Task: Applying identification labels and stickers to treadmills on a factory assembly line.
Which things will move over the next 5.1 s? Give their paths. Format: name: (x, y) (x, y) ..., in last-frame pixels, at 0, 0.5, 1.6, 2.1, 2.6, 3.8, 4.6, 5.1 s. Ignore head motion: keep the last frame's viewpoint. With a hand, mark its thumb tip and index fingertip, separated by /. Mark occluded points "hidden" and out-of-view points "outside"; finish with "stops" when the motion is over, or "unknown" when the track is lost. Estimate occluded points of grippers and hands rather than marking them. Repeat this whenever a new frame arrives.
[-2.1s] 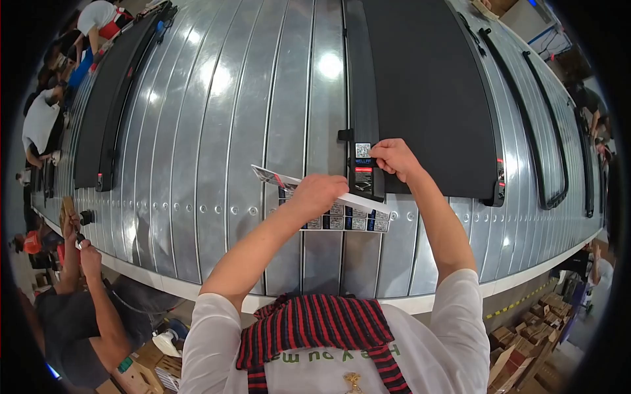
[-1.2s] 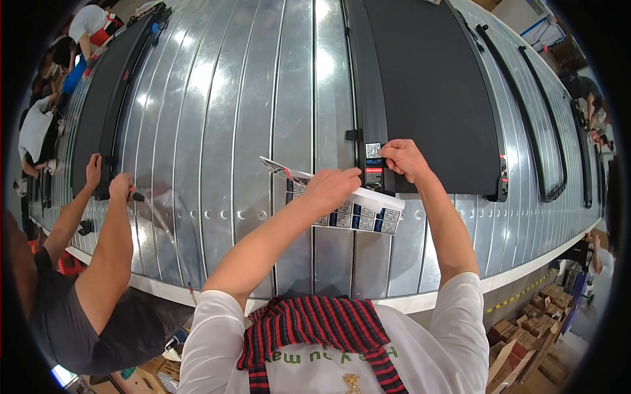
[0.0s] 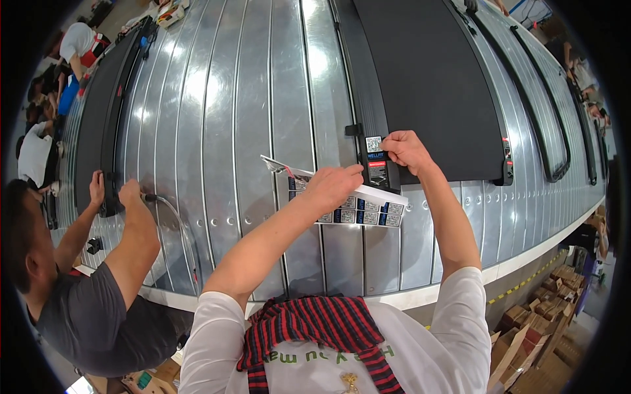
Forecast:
bunch of label sheets: (341, 200) (344, 197) (307, 264) (295, 298) (246, 258) (166, 293) (153, 293) (151, 266)
blue and white QR sticker: (375, 148) (374, 147) (368, 151) (356, 187) (335, 244) stops
red and black warning sticker: hidden hidden hidden hidden (243, 317) (190, 308) hidden hidden
left hand: (345, 187)/(353, 184) (355, 178)/(358, 176) (307, 261)/(309, 260) (274, 297)/(280, 290) (206, 287)/(215, 267) (153, 308)/(168, 281) (149, 307)/(167, 287) (144, 274)/(156, 261)
right hand: (383, 145)/(384, 148) (384, 146)/(384, 149) (369, 168)/(368, 163) (370, 147)/(372, 139) (320, 222)/(309, 214) (190, 311)/(191, 306) (179, 307)/(177, 299) (154, 313)/(150, 305)

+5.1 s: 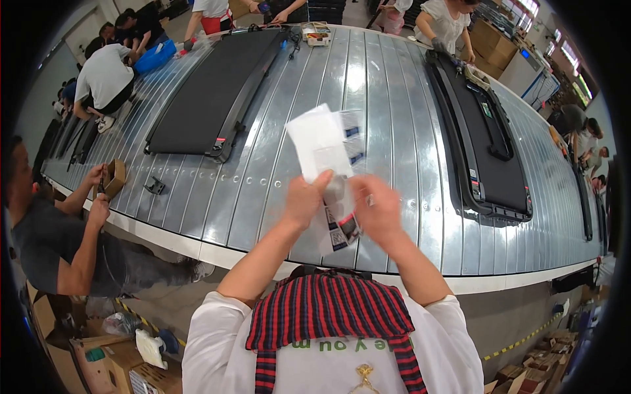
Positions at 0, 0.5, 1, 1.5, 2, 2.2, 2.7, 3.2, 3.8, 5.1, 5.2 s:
bunch of label sheets: (330, 172) (337, 171) (306, 183) (287, 215) (260, 218) (250, 223) (235, 240) (240, 241) (181, 216) (203, 159) (205, 161)
red and black warning sticker: hidden (313, 203) (353, 159) (347, 146) (308, 176) (293, 187) (240, 202) (238, 211) (184, 190) (236, 137) (238, 137)
left hand: (328, 172)/(329, 175) (327, 185)/(330, 187) (294, 185)/(294, 184) (272, 232)/(276, 222) (243, 230)/(245, 221) (231, 233)/(233, 225) (220, 243)/(226, 235) (230, 242)/(236, 235) (181, 219)/(186, 213) (208, 151)/(211, 150) (211, 151)/(214, 150)
right hand: (351, 190)/(353, 181) (326, 198)/(321, 189) (352, 193)/(360, 170) (334, 195)/(350, 152) (307, 216)/(310, 186) (290, 225)/(295, 197) (252, 246)/(240, 205) (258, 245)/(237, 217) (185, 226)/(184, 196) (240, 135)/(242, 138) (241, 135)/(242, 137)

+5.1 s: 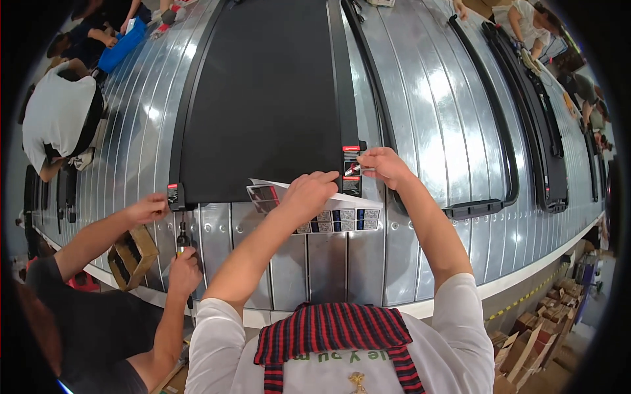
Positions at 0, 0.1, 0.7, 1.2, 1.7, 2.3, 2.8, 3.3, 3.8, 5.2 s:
bunch of label sheets: (320, 211) (322, 213) (320, 217) (319, 216) (320, 214) (320, 214) (308, 226) (218, 252) (216, 298) (187, 335)
left hand: (324, 196)/(328, 193) (326, 194)/(330, 191) (326, 194)/(330, 192) (324, 193)/(331, 192) (328, 191)/(336, 189) (334, 191)/(338, 189) (315, 210)/(319, 205) (196, 262)/(200, 246) (188, 300)/(196, 274) (186, 347)/(188, 318)
right hand: (360, 157)/(361, 160) (358, 156)/(359, 159) (358, 155)/(359, 159) (360, 156)/(360, 157) (360, 156)/(361, 158) (358, 158)/(375, 148) (356, 147)/(366, 162) (357, 195)/(359, 198) (272, 313)/(272, 303) (195, 329)/(186, 316)

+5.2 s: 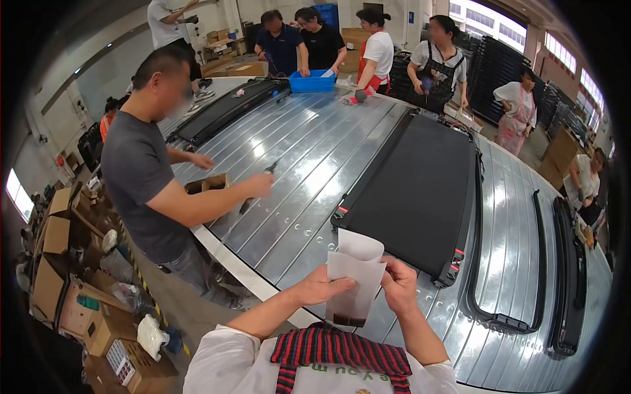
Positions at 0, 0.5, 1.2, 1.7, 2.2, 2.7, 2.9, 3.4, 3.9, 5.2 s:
bunch of label sheets: (353, 279) (344, 276) (346, 259) (340, 241) (323, 242) (333, 247) (314, 254) (305, 262) (306, 237) (319, 232)
blue and white QR sticker: hidden hidden (360, 241) (315, 249) (396, 205) (368, 210) (323, 227) (323, 237) (364, 214) hidden
left hand: (352, 283)/(362, 269) (335, 278)/(350, 263) (339, 237)/(348, 240) (337, 247)/(340, 240) (309, 229)/(319, 226) (318, 253)/(320, 247) (317, 262)/(318, 257) (301, 266)/(308, 267) (302, 235)/(307, 235) (327, 223)/(330, 223)
right hand: (375, 273)/(372, 263) (370, 267)/(367, 263) (369, 239)/(373, 237) (334, 251)/(330, 239) (372, 245)/(396, 211) (344, 255)/(368, 212) (324, 264)/(328, 232) (316, 266)/(328, 241) (366, 217)/(367, 220) unknown

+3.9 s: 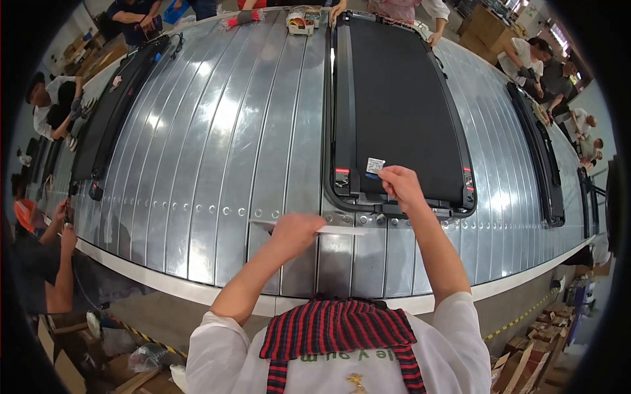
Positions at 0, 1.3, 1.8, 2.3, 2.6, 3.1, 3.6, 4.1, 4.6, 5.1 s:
bunch of label sheets: (320, 230) (322, 208) (321, 207) (319, 206) (320, 202) (319, 206) (320, 207) (302, 230) (286, 256) (306, 215)
blue and white QR sticker: (375, 168) hidden (345, 163) (345, 163) (346, 162) (344, 163) (344, 164) (339, 160) stops
left hand: (314, 230)/(320, 226) (325, 192)/(326, 190) (323, 190)/(325, 189) (324, 189)/(326, 188) (330, 185)/(329, 185) (328, 185)/(328, 185) (328, 184)/(329, 183) (304, 220)/(305, 219) (285, 249)/(287, 245) (307, 205)/(308, 204)

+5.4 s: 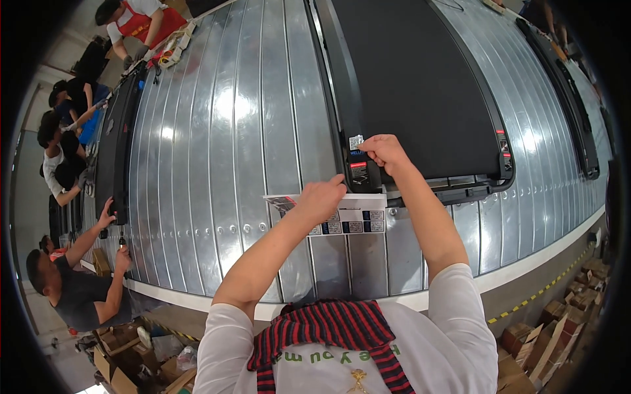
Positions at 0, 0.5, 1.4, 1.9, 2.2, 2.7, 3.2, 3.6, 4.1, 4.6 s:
bunch of label sheets: (332, 214) (330, 211) (329, 208) (330, 204) (335, 203) (334, 206) (285, 255) (213, 296) (162, 309) (133, 322)
blue and white QR sticker: (356, 145) (354, 149) (354, 150) (354, 149) (354, 148) (356, 151) (340, 166) (324, 182) (300, 206) (300, 206)
left hand: (333, 196)/(335, 194) (333, 194)/(335, 192) (333, 191)/(335, 189) (336, 186)/(335, 185) (340, 181)/(341, 182) (340, 184)/(343, 184) (270, 253)/(276, 246) (196, 307)/(199, 297) (151, 323)/(153, 313) (129, 331)/(132, 321)
right hand: (360, 146)/(364, 148) (360, 151)/(364, 153) (359, 150)/(364, 152) (361, 150)/(366, 152) (361, 151)/(365, 152) (363, 152)/(367, 153) (359, 156)/(355, 140) (354, 160)/(371, 146) (170, 294)/(174, 282) (145, 325)/(145, 321)

